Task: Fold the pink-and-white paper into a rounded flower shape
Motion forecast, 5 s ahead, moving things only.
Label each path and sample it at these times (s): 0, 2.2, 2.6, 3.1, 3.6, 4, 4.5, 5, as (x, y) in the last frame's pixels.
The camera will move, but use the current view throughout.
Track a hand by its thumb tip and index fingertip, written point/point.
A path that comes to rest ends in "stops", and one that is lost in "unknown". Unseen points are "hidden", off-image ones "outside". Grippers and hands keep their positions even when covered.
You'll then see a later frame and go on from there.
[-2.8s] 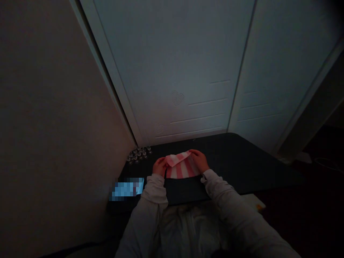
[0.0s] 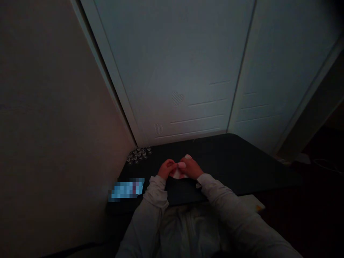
left hand: (176, 164)/(174, 164) (173, 161)/(173, 162) (171, 160)/(172, 161) (171, 160)/(172, 161) (172, 160)/(172, 162) (172, 160)/(172, 162) (171, 160)/(172, 162) (170, 160)/(169, 160)

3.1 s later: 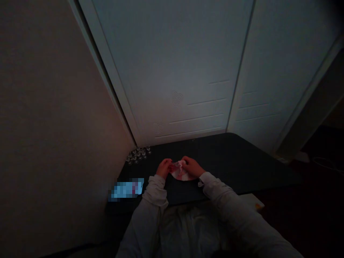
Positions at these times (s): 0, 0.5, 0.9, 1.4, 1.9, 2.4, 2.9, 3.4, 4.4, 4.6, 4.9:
pink-and-white striped cloth: (183, 172) (183, 171) (183, 171) (183, 171) (184, 167) (184, 168) (184, 168) (204, 147) (179, 162) stops
small clear stemmed shot glass: (175, 165) (176, 164) (175, 165) (176, 164) (175, 160) (175, 162) (175, 162) (172, 157) stops
left hand: (171, 160)/(172, 161) (171, 160)/(172, 161) (171, 159)/(172, 161) (171, 160)/(172, 161) (170, 159)/(169, 159) (174, 164)/(172, 162) (175, 166)/(174, 163) (171, 160)/(170, 161) (174, 163)/(173, 163) (174, 163)/(173, 163) (171, 161)/(171, 161)
right hand: (182, 164)/(182, 165) (183, 164)/(182, 164) (183, 164)/(182, 165) (183, 164)/(182, 164) (183, 159)/(182, 160) (182, 161)/(181, 160) (183, 160)/(181, 159) (210, 148)/(209, 145) (182, 161)/(180, 159) (183, 160)/(181, 159) (186, 157)/(183, 157)

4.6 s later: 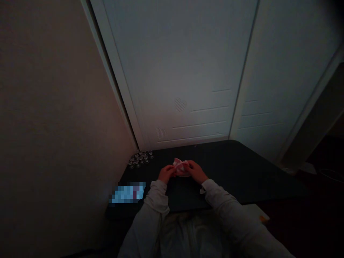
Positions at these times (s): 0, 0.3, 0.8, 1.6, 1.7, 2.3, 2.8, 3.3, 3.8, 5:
pink-and-white striped cloth: (182, 168) (183, 167) (184, 169) (184, 175) (183, 176) (183, 175) (183, 176) (183, 176) (184, 176) (184, 173)
small clear stemmed shot glass: (175, 164) (175, 164) (176, 166) (177, 170) (177, 170) (177, 170) (177, 171) (177, 172) (177, 172) (175, 168)
left hand: (176, 169)/(176, 168) (173, 167)/(173, 166) (177, 169)/(176, 168) (177, 173)/(177, 170) (177, 172)/(176, 168) (175, 169)/(175, 166) (174, 168)/(175, 167) (175, 168)/(175, 168) (175, 168)/(176, 168) (170, 165)/(171, 165)
right hand: (185, 166)/(183, 165) (188, 163)/(186, 162) (188, 164)/(185, 161) (184, 169)/(180, 168) (184, 170)/(181, 169) (185, 170)/(184, 169) (185, 172)/(183, 169) (185, 174)/(181, 174) (185, 172)/(181, 173) (186, 169)/(181, 165)

